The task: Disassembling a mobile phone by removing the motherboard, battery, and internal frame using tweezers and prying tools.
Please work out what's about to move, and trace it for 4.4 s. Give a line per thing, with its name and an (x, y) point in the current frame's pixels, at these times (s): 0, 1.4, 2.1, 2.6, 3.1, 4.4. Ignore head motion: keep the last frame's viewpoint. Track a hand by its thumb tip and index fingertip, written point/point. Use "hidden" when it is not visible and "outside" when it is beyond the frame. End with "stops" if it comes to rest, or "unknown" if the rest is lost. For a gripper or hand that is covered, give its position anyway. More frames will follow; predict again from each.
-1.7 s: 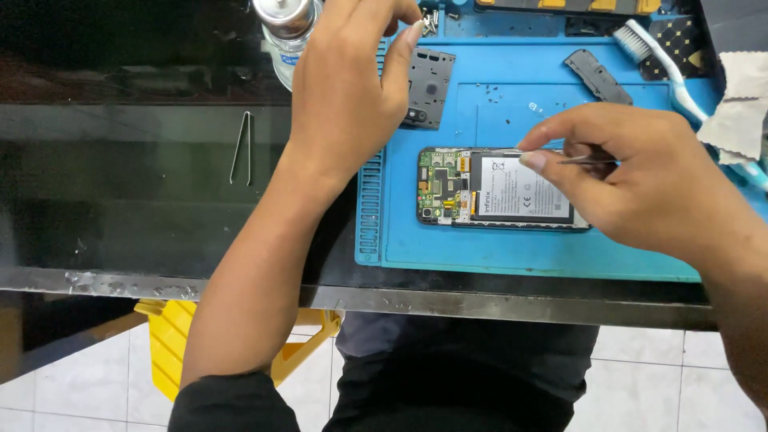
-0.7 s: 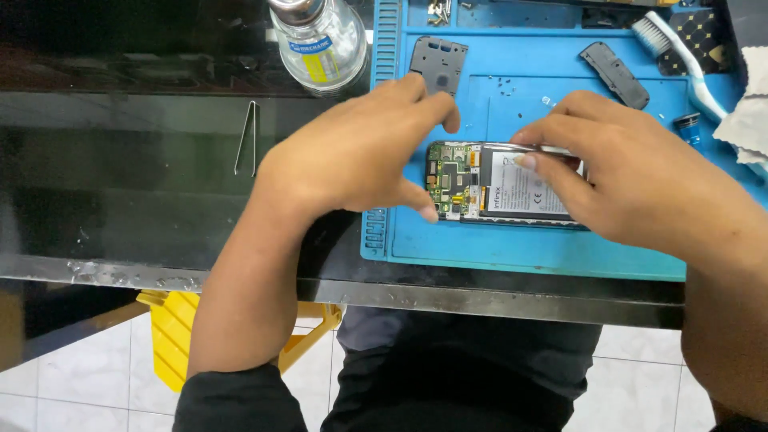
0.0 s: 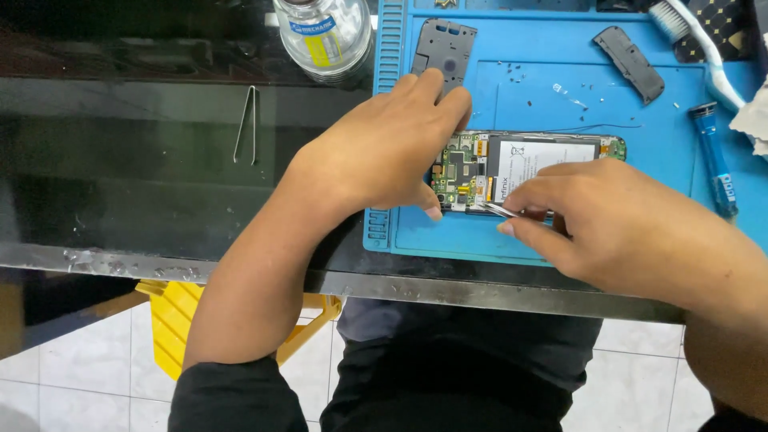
pointed metal tweezers: (502, 211) (489, 214) (489, 213) (593, 117) (602, 64) (719, 132)
green phone motherboard: (460, 172) (460, 172) (465, 182) (451, 143) (447, 120) (578, 85)
left hand: (425, 222)/(443, 136) (436, 220)/(450, 142) (412, 182)/(494, 119) (396, 151)/(444, 121) (436, 151)/(457, 108) (536, 113)/(546, 117)
right hand: (507, 230)/(514, 226) (494, 231)/(504, 232) (494, 232)/(503, 235) (591, 144)/(612, 132) (596, 83)/(612, 75) (613, 103)/(659, 70)

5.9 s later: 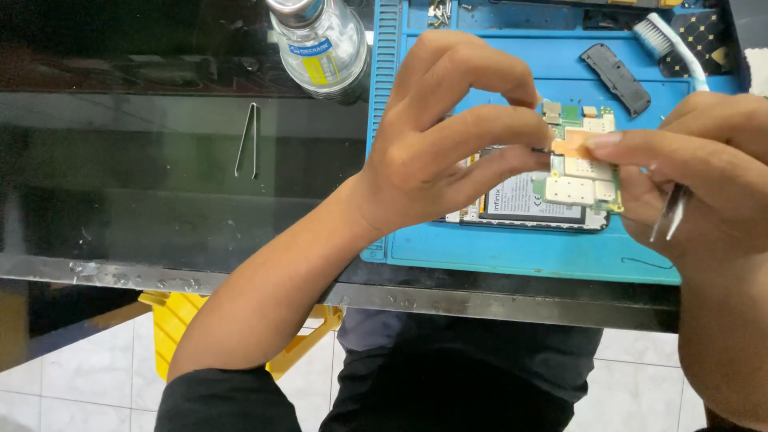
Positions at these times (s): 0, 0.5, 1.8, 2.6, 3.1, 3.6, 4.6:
pointed metal tweezers: (674, 206) (671, 219) (654, 215) (635, 201) (676, 145) (685, 76) (708, 63)
green phone motherboard: (580, 158) (577, 180) (555, 169) (553, 159) (570, 138) (561, 86) (543, 91)
left hand: (551, 145)/(545, 135) (514, 117)/(532, 139) (484, 98)/(526, 133) (490, 101)/(521, 137) (545, 132)/(540, 127) (533, 96)/(532, 61) (526, 109)/(524, 86)
right hand: (609, 157)/(604, 145) (619, 167)/(595, 158) (607, 137)/(576, 162) (593, 119)/(569, 152) (566, 146)/(595, 110) (608, 84)/(604, 73) (646, 55)/(632, 42)

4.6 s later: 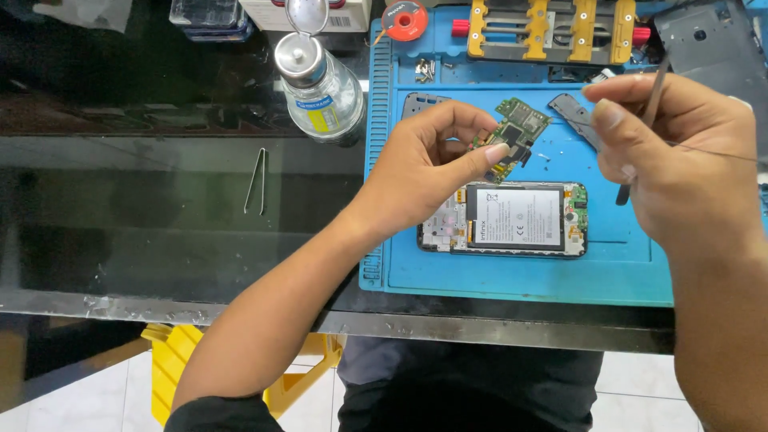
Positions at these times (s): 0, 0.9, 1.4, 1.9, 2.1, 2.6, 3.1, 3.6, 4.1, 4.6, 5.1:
pointed metal tweezers: (648, 114) (701, 61) (702, 68) (611, 111) (619, 123) (583, 168) (575, 176) (556, 178) (557, 175) stops
green phone motherboard: (512, 138) (441, 86) (425, 123) stops
left hand: (500, 153)/(498, 134) (435, 98)/(425, 79) (420, 136)/(413, 123) (429, 146)/(418, 128) (476, 189)/(460, 144) (459, 273)/(472, 184) (460, 272)/(471, 183) (460, 272)/(466, 192) (458, 272)/(470, 189) (460, 272)/(468, 188) (478, 273)/(490, 172)
right hand: (597, 108)/(586, 97) (652, 64)/(640, 52) (654, 65)/(652, 56) (573, 120)/(572, 109) (581, 131)/(583, 118) (573, 181)/(570, 162) (567, 186)/(562, 176) (544, 189)/(539, 176) (546, 199)/(539, 174) (558, 185)/(547, 181) (556, 184)/(549, 178)

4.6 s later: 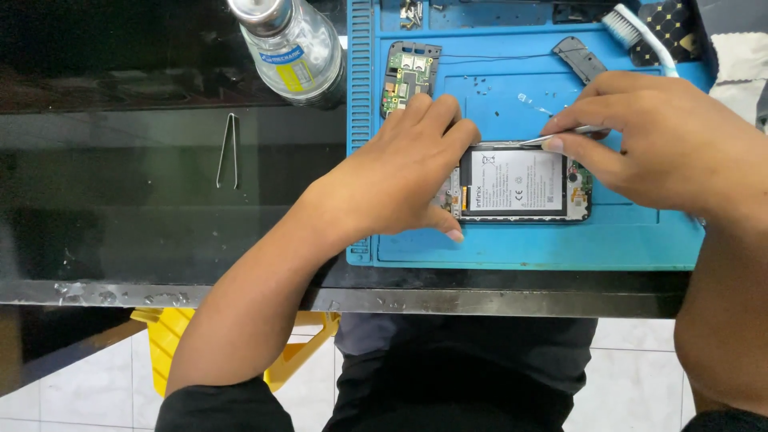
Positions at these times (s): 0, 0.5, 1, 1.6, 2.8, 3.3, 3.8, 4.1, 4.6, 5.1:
pointed metal tweezers: (566, 133) (566, 134) (538, 143) (578, 127) (584, 128) (633, 64) (601, 87) (601, 79) (632, 55) (622, 69)
phone battery with white label: (515, 181) (515, 181) (515, 181) (521, 183) (525, 178) (542, 107) (517, 90) (495, 95) (376, 173) (344, 182)
left hand: (454, 241)/(462, 149) (473, 242)/(486, 129) (477, 138)/(487, 152) (490, 125)/(489, 160) (490, 133)/(507, 137) (512, 111)/(508, 94) (493, 74)/(486, 53) (479, 53)/(467, 37) (402, 134)/(387, 128) (361, 151)/(345, 138)
right hand: (561, 142)/(549, 138) (559, 141)/(551, 134) (566, 137)/(548, 135) (572, 131)/(566, 120) (559, 152)/(546, 150) (578, 88)/(583, 85) (563, 119)/(566, 95) (569, 110)/(562, 96) (591, 74)/(588, 65) (583, 82)/(582, 65)

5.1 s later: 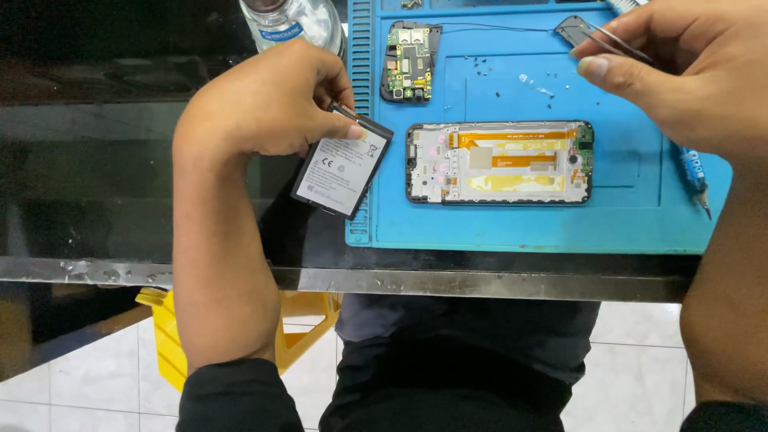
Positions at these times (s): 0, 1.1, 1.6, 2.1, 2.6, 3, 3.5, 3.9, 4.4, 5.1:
pointed metal tweezers: (624, 48) (592, 88) (592, 87) (588, 89) (591, 93) (590, 92) (588, 75) (594, 60) (635, 37) (649, 139)
phone battery with white label: (342, 162) (344, 175) (346, 180) (337, 146) stops
left hand: (359, 133)/(344, 120) (352, 153)/(336, 125) (377, 147)/(347, 102) (457, 213)/(477, 132) (463, 207)/(510, 133) (464, 207)/(506, 112) (467, 210)/(500, 108) (465, 209)/(494, 113) (431, 227)/(450, 124) (426, 225)/(444, 136)
right hand: (584, 62)/(584, 45) (563, 131)/(592, 139) (569, 129)/(600, 151) (568, 129)/(596, 150) (565, 128)/(592, 137) (563, 127)/(586, 141) (572, 114)/(591, 143) (570, 110)/(577, 126) (606, 74)/(614, 72) (623, 128)/(634, 108)

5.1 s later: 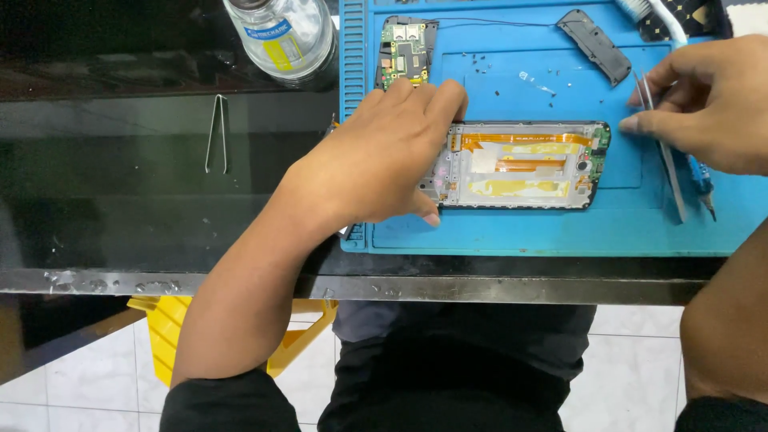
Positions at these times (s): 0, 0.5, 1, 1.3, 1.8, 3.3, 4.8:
pointed metal tweezers: (662, 146) (658, 166) stops
opened phone frame: (510, 166) (520, 156) (524, 129) (505, 85) (483, 82) (512, 129) (504, 107)
long orange flex cable: (528, 138) (541, 135) (551, 112) (556, 57) (533, 65) (619, 83) (565, 146)
left hand: (424, 228)/(442, 138) (428, 207)/(467, 114) (462, 161)/(474, 22) (491, 68)/(475, 28) (459, 50)/(449, 14) (500, 115)/(514, 79) (505, 104)/(503, 49)
right hand: (625, 126)/(637, 104) (630, 82)/(637, 66) (578, 111)/(571, 100) (588, 81)/(581, 57) (567, 162)/(549, 128) (726, 12)/(665, 34) (554, 74)/(587, 51)

